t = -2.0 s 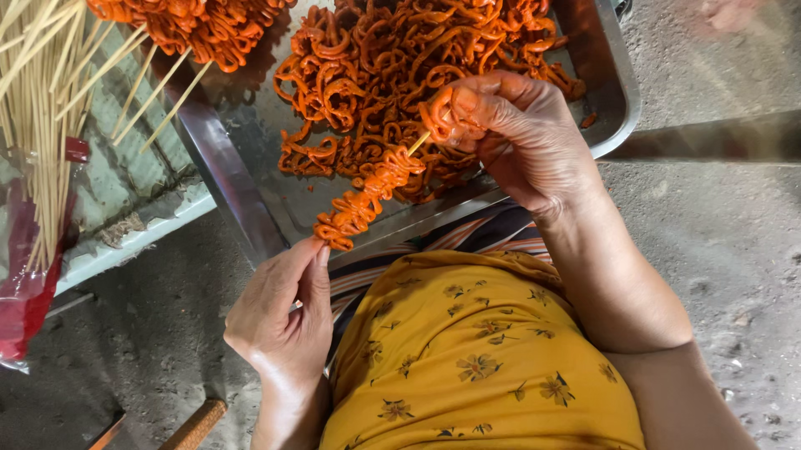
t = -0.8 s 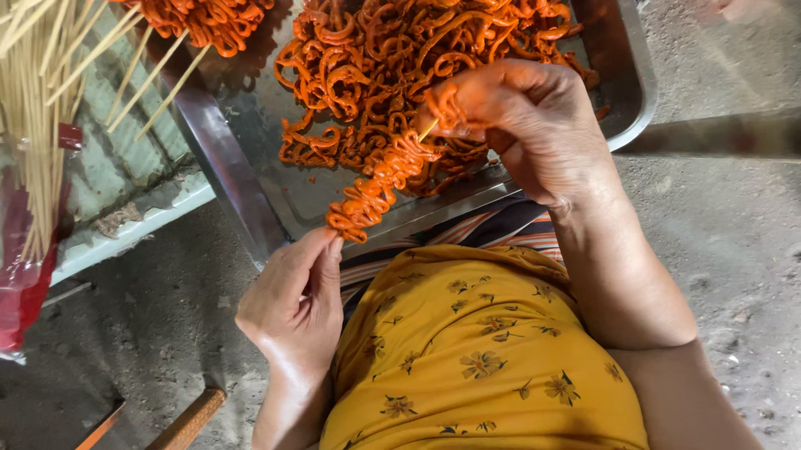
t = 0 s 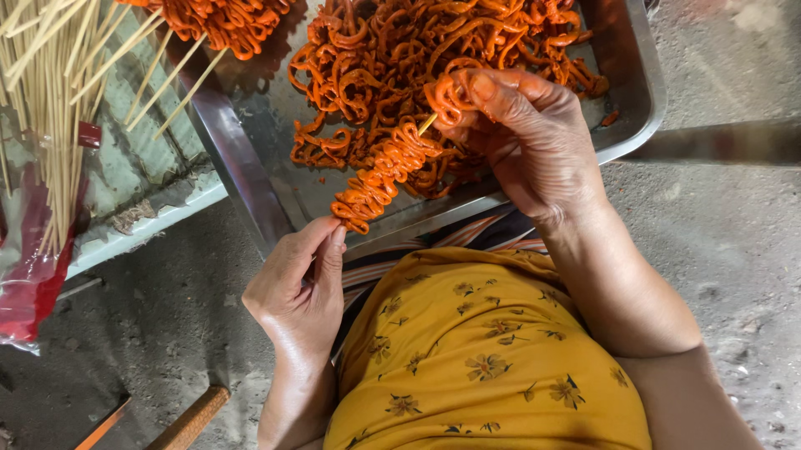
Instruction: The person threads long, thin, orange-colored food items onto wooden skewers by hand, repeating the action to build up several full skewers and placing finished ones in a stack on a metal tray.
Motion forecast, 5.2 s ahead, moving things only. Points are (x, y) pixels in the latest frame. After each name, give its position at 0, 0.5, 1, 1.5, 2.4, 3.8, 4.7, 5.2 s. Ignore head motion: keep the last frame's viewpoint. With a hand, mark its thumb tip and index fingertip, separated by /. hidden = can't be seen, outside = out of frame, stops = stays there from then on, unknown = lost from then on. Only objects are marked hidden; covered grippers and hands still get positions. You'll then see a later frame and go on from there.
right hand: (494, 86)/(480, 76) (491, 91)/(482, 81) (480, 90)/(468, 85) (457, 104)/(420, 108) (453, 119)/(459, 63) (471, 114)/(484, 51) (476, 94)/(479, 90) (502, 90)/(466, 70)

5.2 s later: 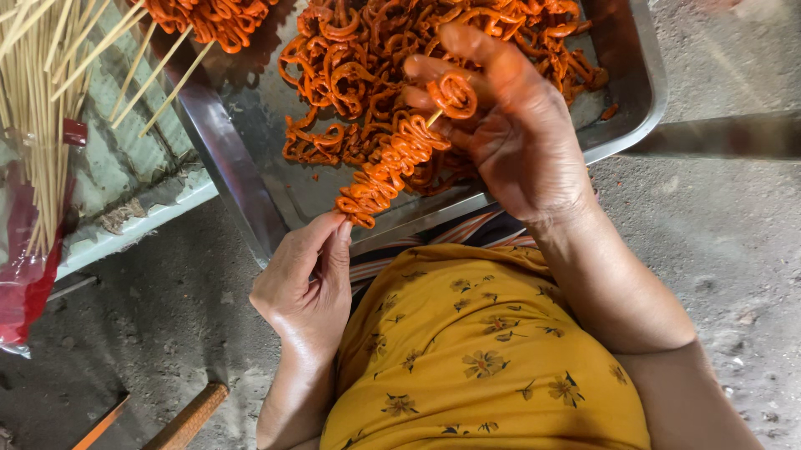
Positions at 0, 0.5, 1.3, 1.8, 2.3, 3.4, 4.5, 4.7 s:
wooden skewer threaded with orange food: (396, 164) (397, 163) (400, 147) (394, 142) (396, 147) (297, 102) (314, 97) (312, 96)
left hand: (349, 224)/(336, 215) (353, 222)/(342, 210) (351, 215)/(344, 204) (346, 206)/(328, 199) (346, 208)/(332, 204) (284, 187)/(274, 170) (294, 191)/(284, 177) (292, 189)/(282, 174)
right hand: (504, 83)/(467, 61) (470, 95)/(438, 77) (428, 127)/(422, 78) (521, 57)/(450, 62) (467, 104)/(461, 90) (469, 139)/(470, 125) (477, 78)/(482, 65) (532, 44)/(541, 32)

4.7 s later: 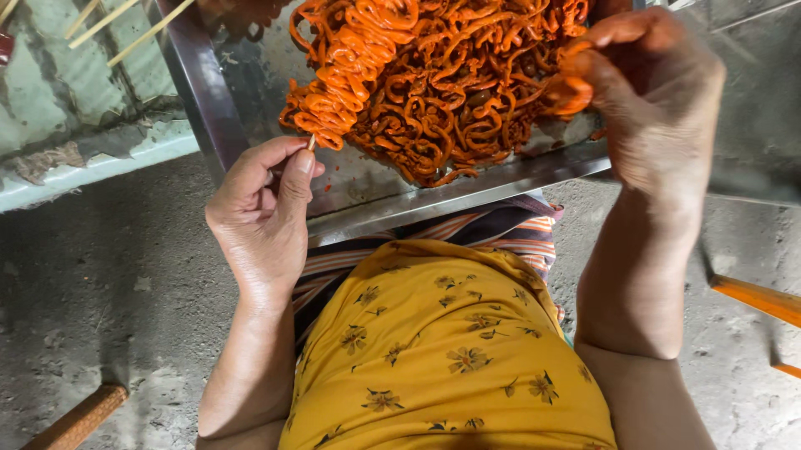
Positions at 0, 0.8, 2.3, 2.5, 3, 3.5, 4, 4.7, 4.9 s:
wooden skewer threaded with orange food: (350, 65) (356, 64) (357, 67) (356, 67) (357, 68) (406, 102) (437, 121) (435, 128) (436, 129)
left hand: (310, 158)/(301, 141) (312, 156)/(303, 139) (314, 159)/(307, 144) (314, 159)/(306, 142) (316, 159)/(307, 142) (340, 168)/(333, 153) (362, 174)/(357, 161) stops
right hand: (577, 51)/(588, 42) (491, 122)/(509, 111) (508, 113)/(498, 91) (510, 123)/(509, 93) (516, 115)/(512, 82) (548, 102)/(546, 80) (560, 61)/(557, 39) (540, 62)/(535, 43) (544, 68)/(539, 28)

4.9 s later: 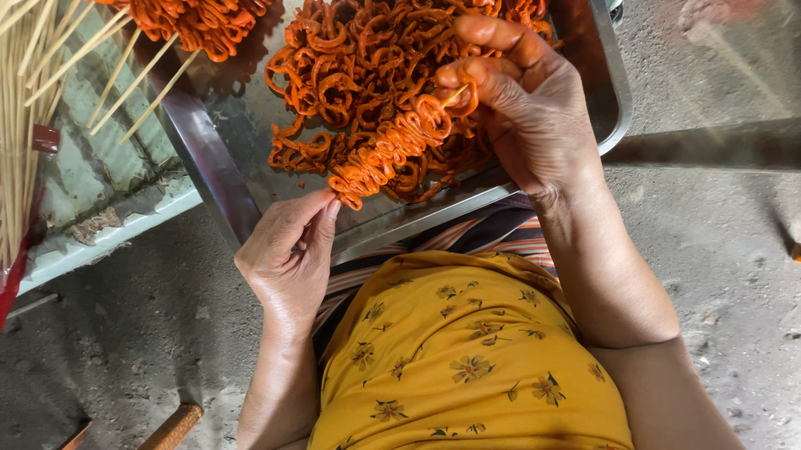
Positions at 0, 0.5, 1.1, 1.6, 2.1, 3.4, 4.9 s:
thin orange food strand: (469, 94) (456, 75) (455, 77) (447, 60) (454, 61) (443, 92) (447, 78)
right hand: (486, 74)/(475, 36) (471, 81)/(465, 52) (475, 76)/(471, 58) (461, 87)/(465, 57) (478, 73)/(472, 48) (469, 98)/(464, 80) (473, 85)/(480, 67)

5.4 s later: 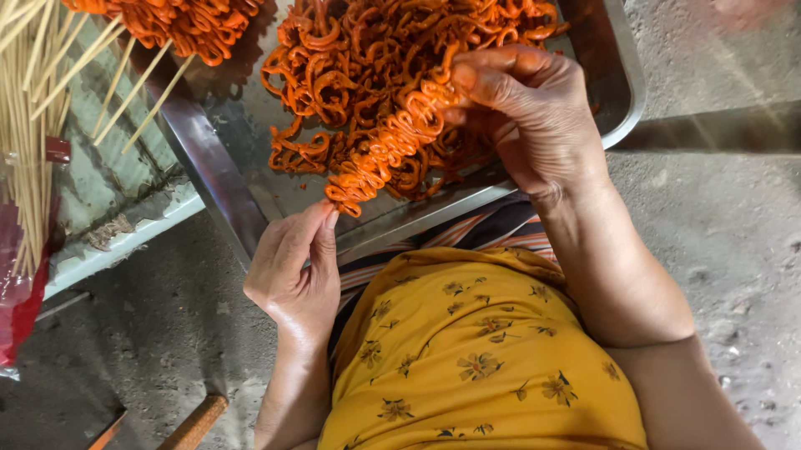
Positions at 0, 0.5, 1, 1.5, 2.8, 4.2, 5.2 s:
left hand: (335, 211)/(321, 204) (323, 222)/(319, 206) (331, 227)/(330, 208) (332, 225)/(329, 207) (345, 218)/(336, 215) (338, 211)/(324, 205) (345, 209)/(332, 201)
right hand: (476, 73)/(472, 63) (483, 88)/(502, 34) (439, 131)/(479, 26) (486, 73)/(477, 48) (467, 72)/(472, 48) (452, 67)/(461, 33) (429, 87)/(430, 41)

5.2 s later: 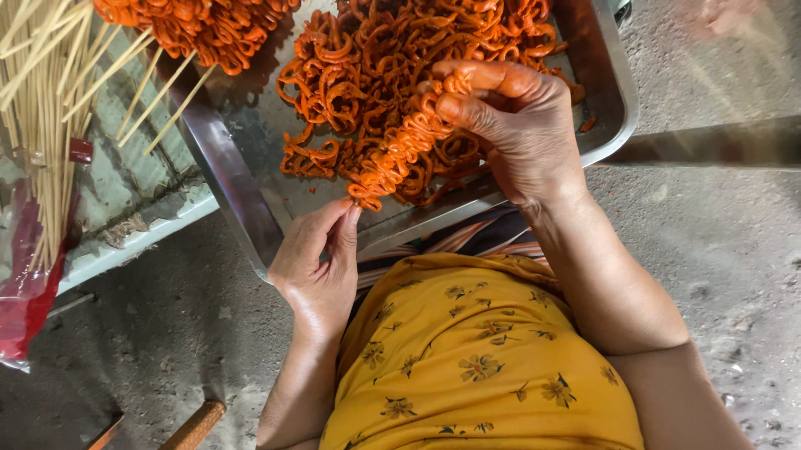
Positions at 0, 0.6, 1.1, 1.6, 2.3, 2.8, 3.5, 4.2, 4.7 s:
wooden skewer threaded with orange food: (408, 143) (422, 134) (417, 131) (409, 123) (360, 96) outside hidden hidden hidden
left hand: (354, 210)/(343, 200) (356, 209)/(352, 199) (357, 211)/(351, 199) (351, 210)/(345, 198) (288, 192)/(287, 180) (82, 38)/(81, 21) (57, 167)/(55, 157) (95, 128)/(97, 127) outside
right hand: (441, 94)/(443, 52) (424, 104)/(424, 55) (459, 135)/(442, 72) (388, 182)/(373, 111) (395, 193)/(381, 138) (395, 180)/(382, 151) (386, 174)/(383, 147) (404, 170)/(402, 149) (401, 172)/(399, 149)

